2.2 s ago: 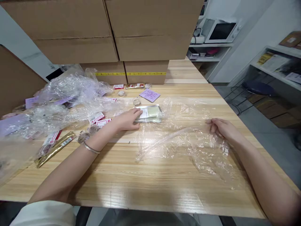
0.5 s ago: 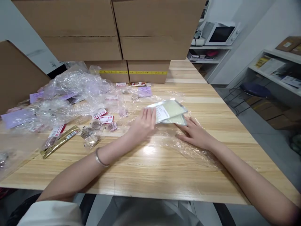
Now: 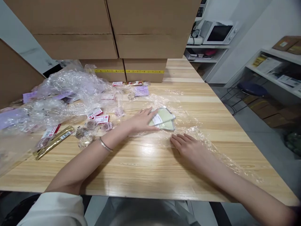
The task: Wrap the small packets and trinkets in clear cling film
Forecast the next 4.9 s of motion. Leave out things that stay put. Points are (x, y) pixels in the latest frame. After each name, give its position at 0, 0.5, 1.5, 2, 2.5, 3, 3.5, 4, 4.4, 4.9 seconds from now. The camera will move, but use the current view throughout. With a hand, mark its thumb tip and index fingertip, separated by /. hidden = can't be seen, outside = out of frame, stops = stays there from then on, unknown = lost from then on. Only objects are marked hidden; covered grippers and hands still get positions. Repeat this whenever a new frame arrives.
green and silver foil packets: (161, 119) (156, 121) (156, 121) (156, 121) (153, 122) (151, 123) (151, 122) (159, 133) (160, 133) (160, 129)
clear cling film sheet: (176, 122) (175, 116) (165, 115) (167, 119) (161, 119) (158, 118) (159, 117) (160, 127) (160, 126) (162, 124)
left hand: (159, 130)/(158, 109) (154, 140)/(159, 123) (129, 113)/(128, 120) (128, 117)/(131, 110) (153, 136)/(160, 130) (146, 132)/(153, 126) (135, 125)/(143, 121) (134, 129)/(128, 130) (132, 124)/(136, 112) (140, 129)/(145, 130)
right hand: (180, 146)/(170, 142) (188, 132)/(188, 138) (189, 113)/(190, 120) (200, 113)/(212, 105) (155, 112)/(153, 105) (155, 130)/(152, 113) (169, 128)/(159, 120) (178, 128)/(185, 130) (195, 125)/(188, 115) (183, 130)/(174, 127)

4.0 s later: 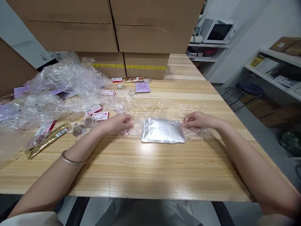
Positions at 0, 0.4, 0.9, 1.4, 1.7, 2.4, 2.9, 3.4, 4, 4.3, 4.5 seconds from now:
green and silver foil packets: (163, 131) (164, 130) (164, 126) (162, 126) (162, 125) (162, 124) (165, 125) (167, 129) (177, 115) hidden hidden
clear cling film sheet: (163, 124) (164, 123) (166, 121) (164, 126) (163, 124) (174, 124) (173, 125) (170, 128) (178, 116) hidden hidden
left hand: (135, 126)/(129, 127) (134, 120)/(139, 108) (142, 126)/(147, 127) (132, 117)/(131, 113) (146, 129)/(137, 136) (153, 126)/(158, 118) (162, 138)/(163, 126) (164, 141)/(167, 136) (154, 122)/(155, 112) (145, 117)/(148, 112) (145, 118)/(149, 112)
right hand: (182, 125)/(188, 127) (200, 122)/(192, 112) (187, 128)/(177, 124) (193, 117)/(195, 118) (175, 137)/(172, 119) (169, 136)/(161, 127) (199, 122)/(195, 120) (169, 143)/(160, 126) (184, 119)/(183, 116) unknown

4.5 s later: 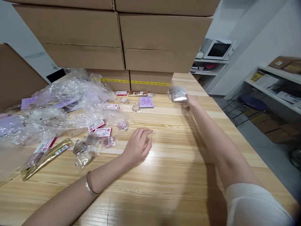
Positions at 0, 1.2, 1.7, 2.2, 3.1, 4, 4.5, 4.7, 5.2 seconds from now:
clear cling film sheet: hidden (171, 129) (186, 152) (186, 188) (170, 184) (160, 160) (162, 161) (161, 159) (162, 137)
pair of small red and white boxes: (111, 107) (167, 142) (172, 146) (179, 152) (174, 143) (166, 150) (168, 155) stops
left hand: (149, 139)/(153, 132) (159, 143)/(154, 117) (152, 150)/(156, 143) (187, 224)/(179, 209) (157, 149)/(151, 149) (140, 143)/(131, 146) (121, 157)/(137, 147) (134, 159)/(142, 157) (143, 138)/(140, 145)

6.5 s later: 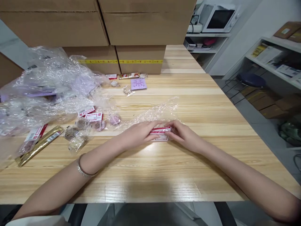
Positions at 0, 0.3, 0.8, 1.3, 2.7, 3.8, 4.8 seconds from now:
clear cling film sheet: (158, 121) (158, 118) (163, 120) (161, 116) (170, 98) (155, 127) (163, 126)
pair of small red and white boxes: (160, 132) (161, 130) (161, 124) (163, 117) (163, 97) (152, 127) (162, 126)
left hand: (161, 137)/(164, 127) (159, 140)/(161, 125) (155, 125)/(155, 125) (158, 123)/(159, 118) (156, 104)/(152, 101) (144, 137)/(145, 128) (157, 134)/(164, 125)
right hand: (165, 132)/(163, 129) (167, 141)/(161, 130) (173, 122)/(172, 124) (168, 128)/(165, 114) (177, 107)/(180, 98) (170, 134)/(165, 118) (175, 131)/(171, 116)

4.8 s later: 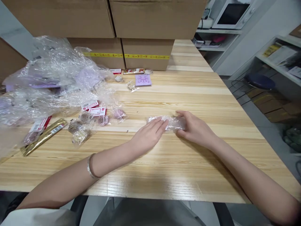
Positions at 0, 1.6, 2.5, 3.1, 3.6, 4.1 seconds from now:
clear cling film sheet: (168, 124) (173, 66) stops
pair of small red and white boxes: (167, 124) (176, 68) stops
clear cling film sheet: hidden hidden (175, 110) (162, 108) (157, 103) (167, 110)
left hand: (161, 132)/(169, 123) (135, 106)/(137, 98) (143, 101)/(158, 96) (140, 122)/(144, 119) (124, 105)/(126, 103) unknown
right hand: (179, 130)/(176, 114) (177, 73)/(180, 72) unknown

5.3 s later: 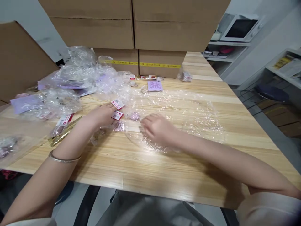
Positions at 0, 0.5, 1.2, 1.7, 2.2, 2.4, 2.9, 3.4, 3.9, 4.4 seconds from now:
clear cling film sheet: (181, 119) (180, 121) (185, 123) (174, 123) (175, 123) (171, 120) (166, 119) (170, 124) (170, 127) (175, 128)
pair of small red and white boxes: (118, 111) (121, 104) (178, 130) (196, 128) (196, 128) (196, 128) (184, 123) (184, 124) (183, 124) (186, 125)
left hand: (114, 118)/(118, 111) (118, 107)/(121, 103) (171, 137)/(169, 132) (171, 111)/(159, 114) (150, 106)/(146, 110) (144, 106)/(141, 109) (183, 138)/(181, 137) (194, 162)/(191, 162) (203, 166)/(204, 168) (170, 158)/(172, 140)
right hand: (144, 129)/(140, 124) (149, 158)/(146, 131) (164, 162)/(160, 142) (212, 124)/(213, 122) (211, 112)/(211, 114) (213, 110)/(213, 109) (184, 130)/(181, 120) (184, 129)/(180, 121) (183, 130)/(179, 121) (185, 130)/(182, 123)

